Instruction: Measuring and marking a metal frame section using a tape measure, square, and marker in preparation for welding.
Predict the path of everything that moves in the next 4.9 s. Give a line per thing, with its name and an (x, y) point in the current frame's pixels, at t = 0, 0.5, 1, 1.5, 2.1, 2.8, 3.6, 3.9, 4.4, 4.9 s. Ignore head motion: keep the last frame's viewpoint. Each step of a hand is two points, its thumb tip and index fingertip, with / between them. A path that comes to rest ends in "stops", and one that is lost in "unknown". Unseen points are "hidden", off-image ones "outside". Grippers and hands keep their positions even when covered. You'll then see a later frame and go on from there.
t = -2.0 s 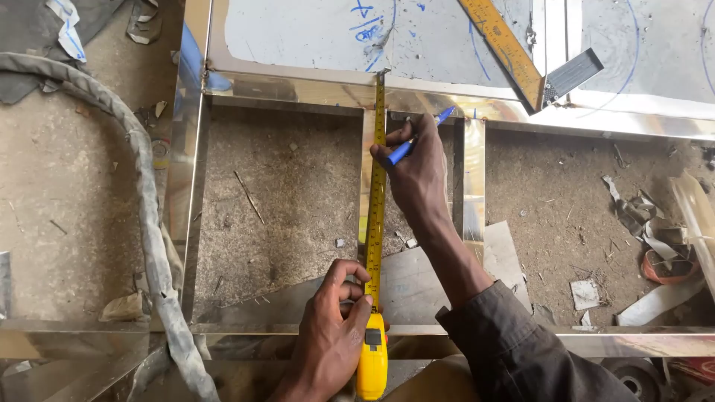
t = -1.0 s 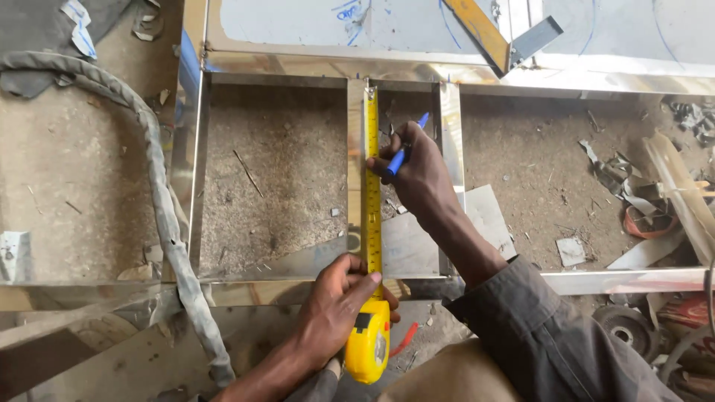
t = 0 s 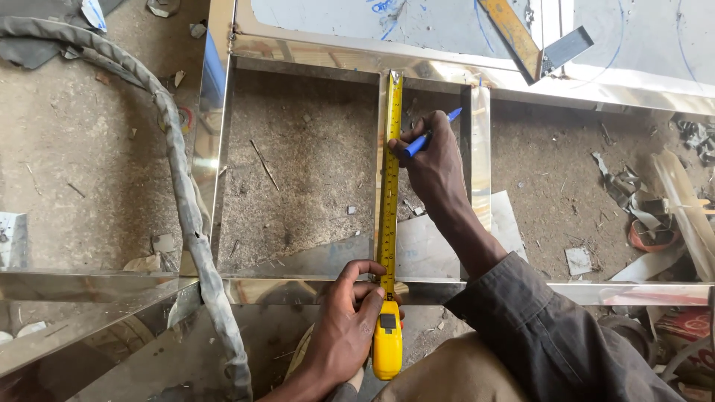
yellow tape measure: (388, 341) (384, 337) (395, 307) (393, 276) (396, 252) (387, 283) (401, 284) stops
blue marker pen: (431, 134) (430, 123) (418, 93) (432, 85) (419, 81) stops
left hand: (382, 286)/(385, 277) (380, 282)/(383, 272) (393, 249)/(395, 202) (381, 223)/(381, 181) (377, 198)/(393, 157) (376, 228)/(380, 183) (377, 252)/(385, 186) stops
right hand: (394, 141)/(415, 135) (398, 140)/(414, 130) (395, 114)/(402, 107) (416, 60)/(422, 68) (384, 94)/(405, 73) (386, 84)/(399, 74) (388, 85)/(400, 75) (387, 83)/(400, 75) (393, 87)/(402, 80) (393, 87)/(401, 79)

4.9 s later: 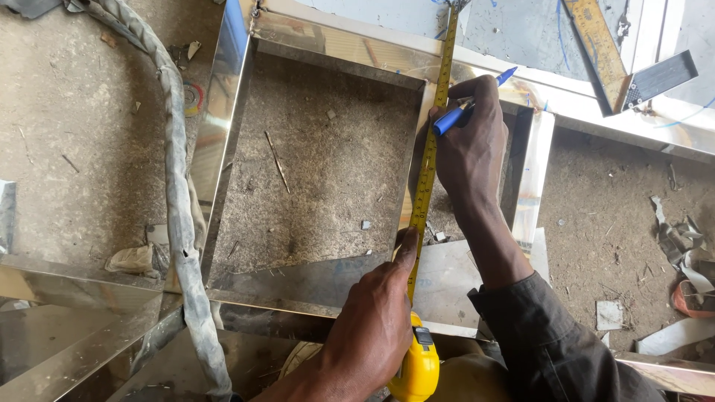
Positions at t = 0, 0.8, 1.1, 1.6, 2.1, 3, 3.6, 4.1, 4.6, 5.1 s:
yellow tape measure: (418, 362) (415, 359) (416, 360) (417, 357) (416, 356) (417, 356) (418, 358) (418, 356) (419, 338) (414, 351)
blue marker pen: (471, 104) (471, 106) (472, 107) (544, 88) (503, 113) (489, 116) (499, 117) (512, 113) (473, 135) (474, 135)
left hand: (389, 310)/(410, 228) (387, 306)/(410, 219) (388, 305)/(411, 219) (388, 307)/(409, 219) (389, 304)/(407, 218) (390, 303)/(408, 217) (389, 304)/(410, 219) (392, 303)/(409, 215) (394, 277)/(417, 199) (403, 295)/(414, 216)
right hand: (441, 111)/(454, 103) (439, 110)/(453, 101) (439, 112)/(454, 100) (544, 68)/(525, 44) (452, 107)/(468, 120) (448, 113)/(456, 126) (453, 111)/(463, 123) (478, 99)/(488, 98) (441, 142)/(451, 124) (441, 149)/(455, 126)

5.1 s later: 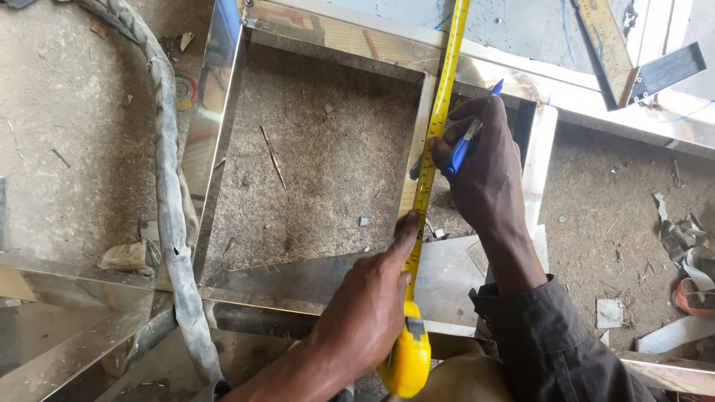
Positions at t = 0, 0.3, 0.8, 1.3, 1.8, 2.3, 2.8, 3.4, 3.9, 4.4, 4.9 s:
yellow tape measure: (409, 353) (406, 374) (410, 376) (409, 377) (409, 378) (405, 383) (410, 390) stops
left hand: (398, 295)/(411, 214) (383, 313)/(409, 239) (395, 325)/(408, 243) (398, 316)/(410, 244) (395, 330)/(409, 249) (394, 317)/(407, 269) (395, 324)/(409, 270) (394, 327)/(409, 269) (397, 328)/(407, 267) (394, 328)/(407, 271) (398, 321)/(409, 267)

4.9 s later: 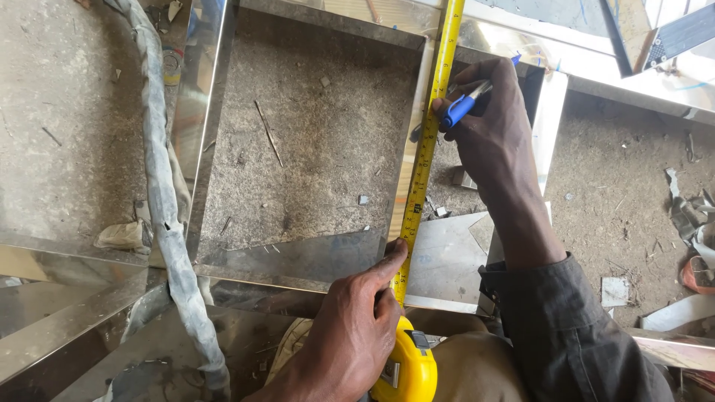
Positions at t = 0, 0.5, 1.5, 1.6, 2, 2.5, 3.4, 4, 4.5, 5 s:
blue marker pen: (479, 93) (475, 96) (468, 73) (469, 73) (468, 73) (471, 81) (472, 83) (473, 82) (477, 83) (469, 78)
left hand: (392, 296)/(404, 241) (391, 297)/(402, 242) (388, 295)/(404, 244) (388, 295)/(404, 243) (387, 295)/(406, 244) (390, 293)/(404, 243) (392, 294)/(406, 247) (391, 307)/(407, 263) stops
right hand: (436, 102)/(460, 85) (433, 106)/(456, 93) (426, 106)/(450, 78) (426, 105)/(454, 79) (427, 104)/(453, 78) (436, 98)/(452, 79) (426, 110)/(456, 87) (424, 110)/(454, 87) (437, 99)/(459, 86) (433, 103)/(454, 83)

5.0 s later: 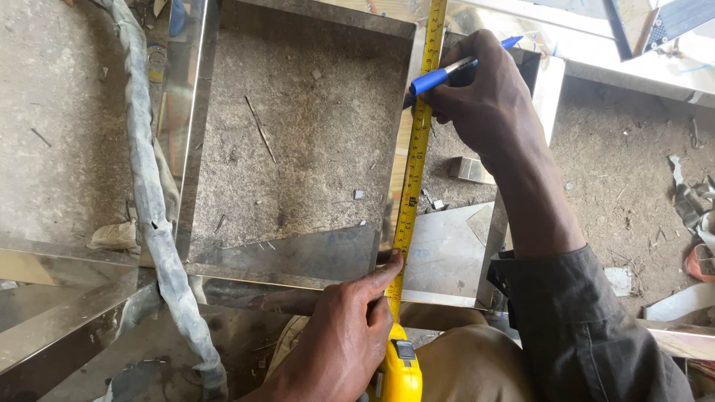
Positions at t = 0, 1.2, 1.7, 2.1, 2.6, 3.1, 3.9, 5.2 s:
blue marker pen: (463, 65) (464, 66) (495, 52) (439, 161) (418, 167) (410, 173) stops
right hand: (426, 92)/(447, 70) (425, 90)/(449, 71) (459, 60)/(481, 57) (401, 211)/(391, 203) (379, 198)/(392, 205) stops

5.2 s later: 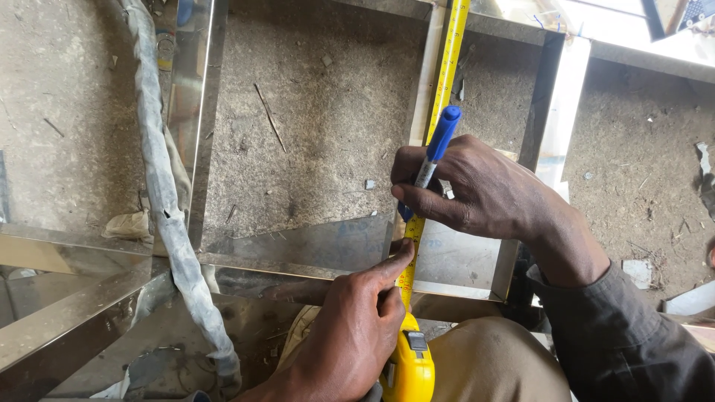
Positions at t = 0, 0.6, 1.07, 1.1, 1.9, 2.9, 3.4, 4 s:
yellow tape measure: (411, 361) (405, 352) outside outside outside (496, 284) (482, 369) (482, 369)
blue marker pen: (430, 164) (599, 159) outside outside outside (712, 132) outside outside
try square with yellow blade and black handle: (668, 9) (668, 9) (668, 9) (668, 9) (668, 9) (673, 26) (684, 238) (619, 293)
left hand: (394, 295)/(414, 245) (402, 288)/(394, 206) (540, 382)/(485, 357) (551, 395)/(483, 371) outside/(575, 401) (523, 203)/(516, 230) outside/(614, 312) (481, 341)/(541, 329)
right hand: (394, 194)/(406, 198) (573, 136)/(535, 111) (689, 254)/(654, 220) (684, 266)/(659, 246) outside outside (703, 371)/outside (699, 401)/outside

